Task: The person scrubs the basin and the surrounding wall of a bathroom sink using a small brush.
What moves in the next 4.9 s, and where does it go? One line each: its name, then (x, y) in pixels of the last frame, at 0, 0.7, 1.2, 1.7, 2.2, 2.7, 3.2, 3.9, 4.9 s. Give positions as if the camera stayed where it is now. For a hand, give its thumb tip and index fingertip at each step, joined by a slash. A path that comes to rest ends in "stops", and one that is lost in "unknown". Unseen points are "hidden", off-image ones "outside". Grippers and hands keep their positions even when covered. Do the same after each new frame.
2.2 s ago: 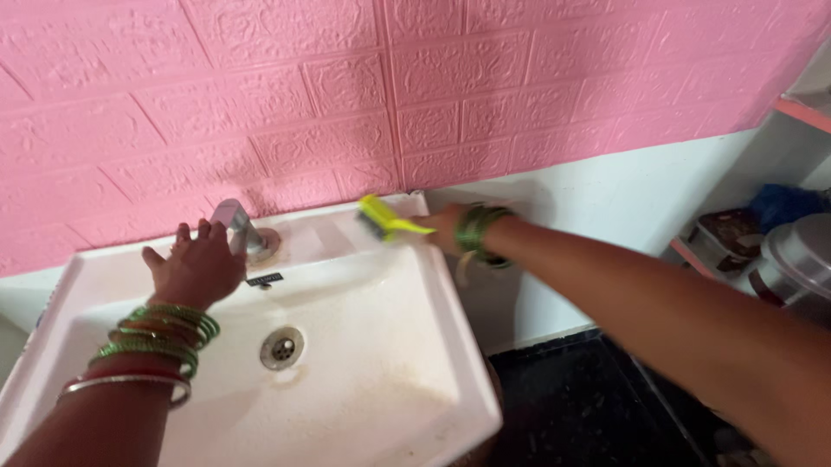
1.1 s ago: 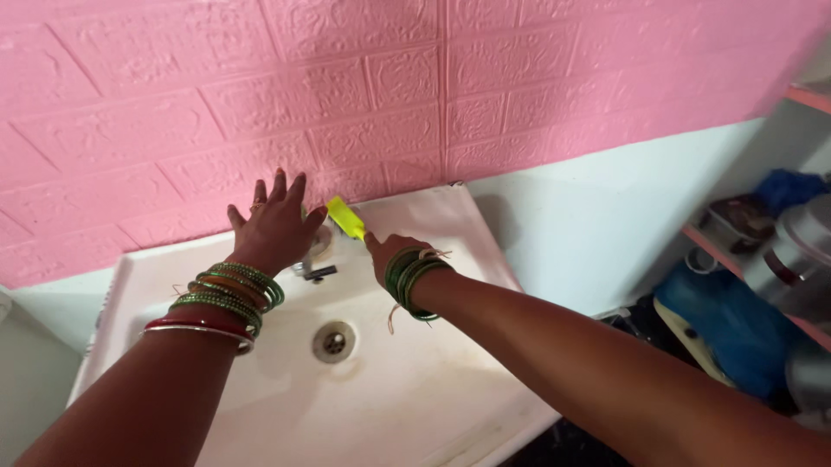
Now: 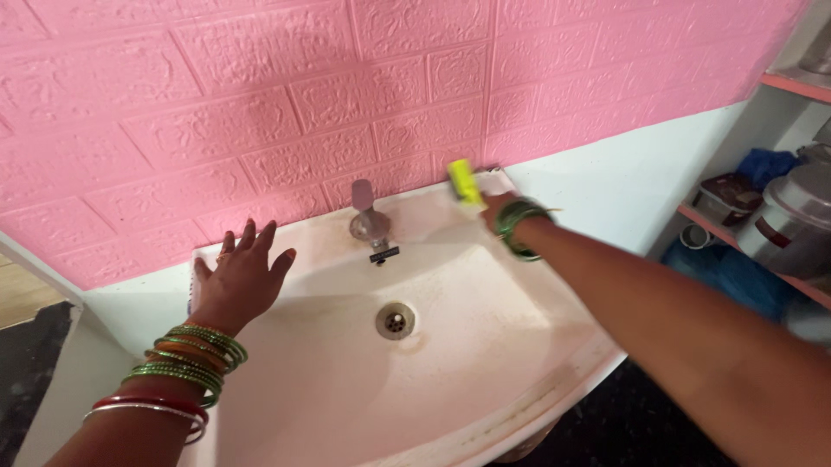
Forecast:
yellow scrub brush: (466, 185) (403, 213) (415, 219) (426, 258) (500, 184) (490, 194) (473, 257) (392, 299) (445, 290)
left hand: (292, 255)/(271, 223) (361, 238)/(336, 209) (368, 237)/(350, 210) (358, 250)/(349, 213) (358, 246)/(352, 214) (366, 251)/(353, 231) (360, 253)/(359, 211) (370, 242)/(367, 211) (381, 253)/(368, 207)
right hand: (483, 214)/(484, 195) (436, 248)/(426, 223) (461, 251)/(441, 226) (473, 266)/(447, 250) (533, 203)/(517, 187) (518, 218)/(509, 206) (512, 264)/(498, 254) (425, 299)/(405, 294) (487, 288)/(461, 281)

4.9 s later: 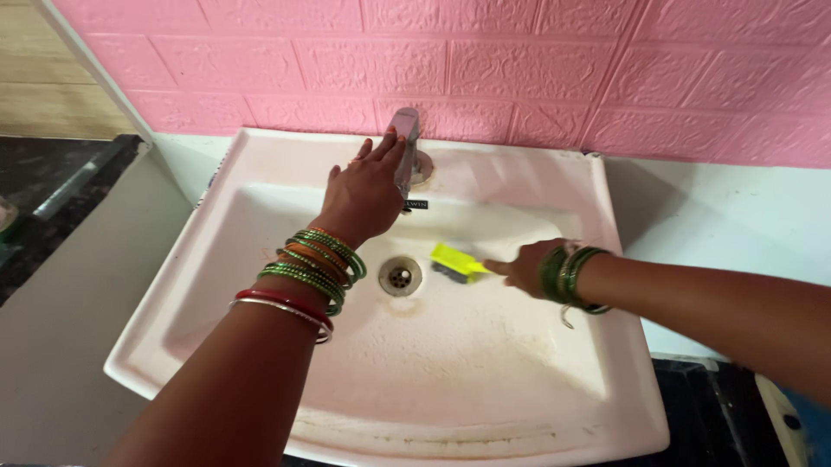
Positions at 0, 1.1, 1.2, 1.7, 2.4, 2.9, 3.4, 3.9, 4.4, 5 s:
yellow scrub brush: (460, 263) (314, 250) (291, 278) (329, 259) (383, 259) (339, 233) (376, 239) (420, 247) (356, 240) (359, 239)
left hand: (392, 194)/(399, 137) (259, 211)/(281, 179) (258, 210)/(283, 179) (270, 217)/(284, 195) (272, 226)/(280, 198) (285, 229)/(290, 205) (296, 236)/(300, 209) (281, 239)/(281, 212) (281, 265)/(275, 239) (295, 278)/(283, 251)
right hand: (506, 282)/(483, 261) (341, 291)/(335, 257) (331, 321)/(329, 288) (354, 301)/(348, 272) (410, 302)/(405, 272) (392, 262)/(369, 239) (403, 251)/(422, 260) (471, 281)/(446, 258) (410, 267)/(384, 249) (396, 267)/(380, 244)

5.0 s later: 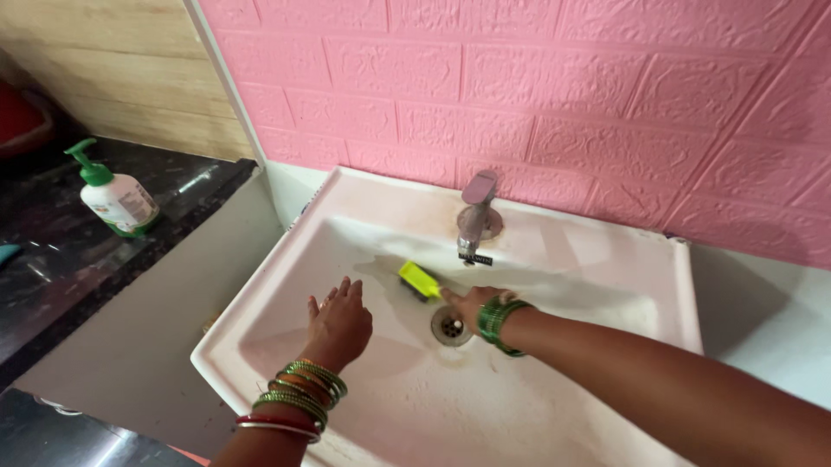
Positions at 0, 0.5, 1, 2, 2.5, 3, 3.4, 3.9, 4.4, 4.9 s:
yellow scrub brush: (422, 282) (431, 285) (377, 265) (349, 337) (417, 284) (413, 323) (435, 343) (389, 382) (442, 395) (423, 338)
left hand: (360, 310)/(354, 282) (357, 311)/(351, 281) (361, 293)/(357, 261) (358, 261)/(351, 224) (354, 263)/(354, 227) (403, 299)/(410, 271) (425, 306)/(424, 270) (422, 300)/(420, 261) (414, 292)/(405, 256) (386, 298)/(364, 266)
right hand: (453, 316)/(441, 290) (475, 315)/(450, 294) (404, 306)/(394, 276) (388, 355)/(368, 325) (438, 325)/(432, 296) (431, 350)/(426, 322) (452, 391)/(449, 359) (439, 428)/(430, 388) (488, 430)/(470, 396) (464, 366)/(443, 344)

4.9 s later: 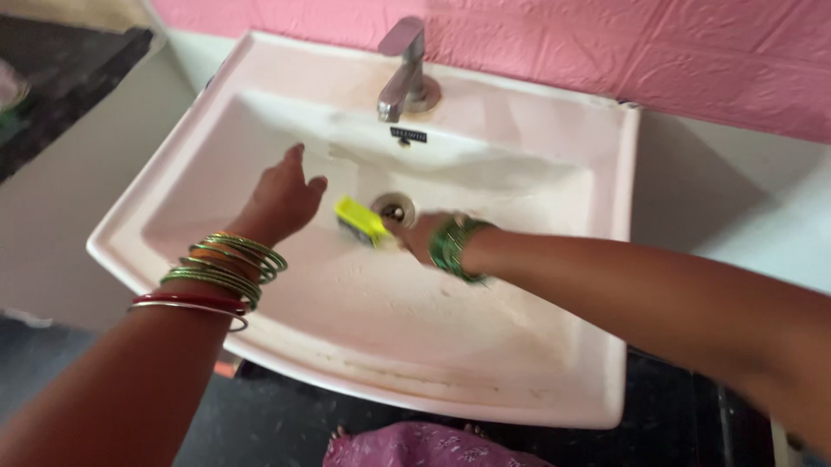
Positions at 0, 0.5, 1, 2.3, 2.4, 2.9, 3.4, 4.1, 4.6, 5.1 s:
yellow scrub brush: (366, 223) (348, 194) (343, 269) (294, 228) (292, 242) (378, 276) (491, 320) (453, 309) (276, 233) (330, 226)
left hand: (320, 181)/(295, 148) (286, 200)/(258, 166) (246, 188)/(215, 151) (238, 162)/(224, 109) (232, 169)/(221, 112) (237, 176)/(229, 115) (264, 220)/(257, 155) (261, 193)/(255, 133) (251, 169)/(256, 122) (256, 174)/(266, 131)
right hand: (407, 249)/(389, 229) (390, 221)/(370, 199) (399, 288)/(365, 264) (318, 241)/(361, 249) (321, 263)/(363, 269) (400, 230)/(439, 232) (419, 263)/(452, 250) (470, 332)/(488, 325) (303, 267)/(325, 265) (359, 285)/(362, 269)

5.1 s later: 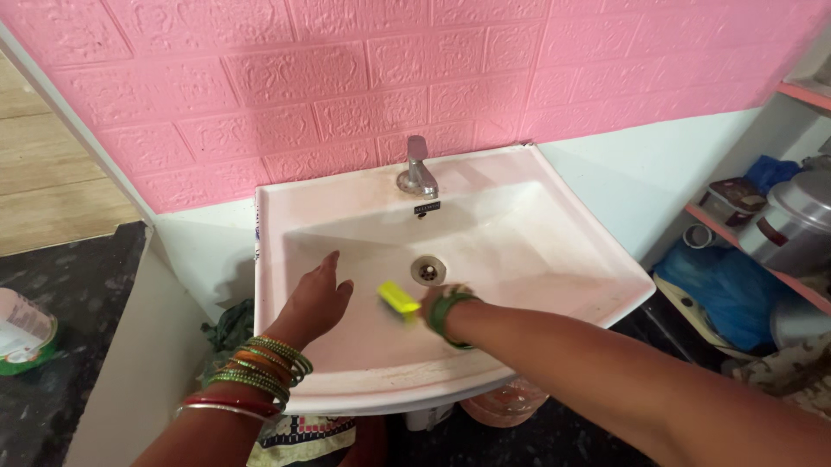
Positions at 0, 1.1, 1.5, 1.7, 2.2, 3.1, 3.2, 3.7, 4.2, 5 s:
yellow scrub brush: (401, 302) (571, 269) (481, 281) (475, 298) (448, 300) (453, 294) (463, 294) (475, 282) (485, 288) (474, 267)
left hand: (349, 282)/(334, 252) (362, 277)/(346, 248) (410, 254)/(392, 227) (424, 244)/(404, 220) (420, 248)/(394, 226) (400, 248)/(376, 230) (403, 247)/(378, 232) (426, 239)/(391, 232) (438, 230)/(399, 224) (473, 245)/(432, 239)
right hand: (453, 326)/(440, 320) (593, 280)/(581, 271) (518, 291)/(508, 290) (504, 300)/(525, 295) (479, 299)/(497, 295) (494, 285)/(487, 277) (503, 280)/(492, 277) (514, 272)/(478, 273) (517, 264)/(480, 265) (516, 268)/(498, 274)

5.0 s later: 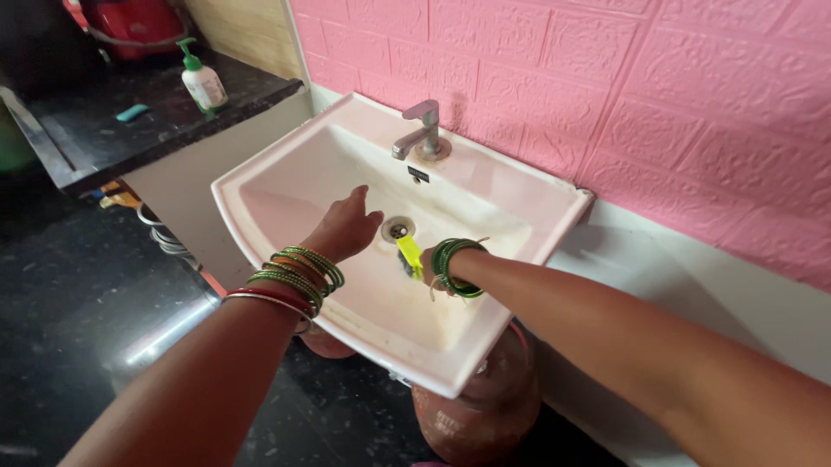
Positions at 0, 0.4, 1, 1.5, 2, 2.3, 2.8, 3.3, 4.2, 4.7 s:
yellow scrub brush: (412, 254) (425, 303) (423, 295) (413, 286) (436, 303) (420, 300) (433, 290) (447, 309) (505, 286) (454, 352)
left hand: (379, 216)/(363, 189) (357, 226)/(340, 194) (362, 259)/(348, 222) (345, 255)/(330, 223) (338, 269)/(322, 237) (345, 267)/(329, 234) (349, 265)/(334, 233) (357, 270)/(342, 238) (377, 289)/(365, 254) (372, 305)/(357, 266)
right hand: (444, 288)/(439, 285) (457, 316)/(449, 315) (441, 330)/(433, 326) (424, 307)/(417, 305) (454, 305)/(447, 308) (435, 307)/(429, 303) (447, 312)/(440, 308) (468, 318)/(460, 313) (544, 334)/(529, 292) (508, 424)/(483, 369)

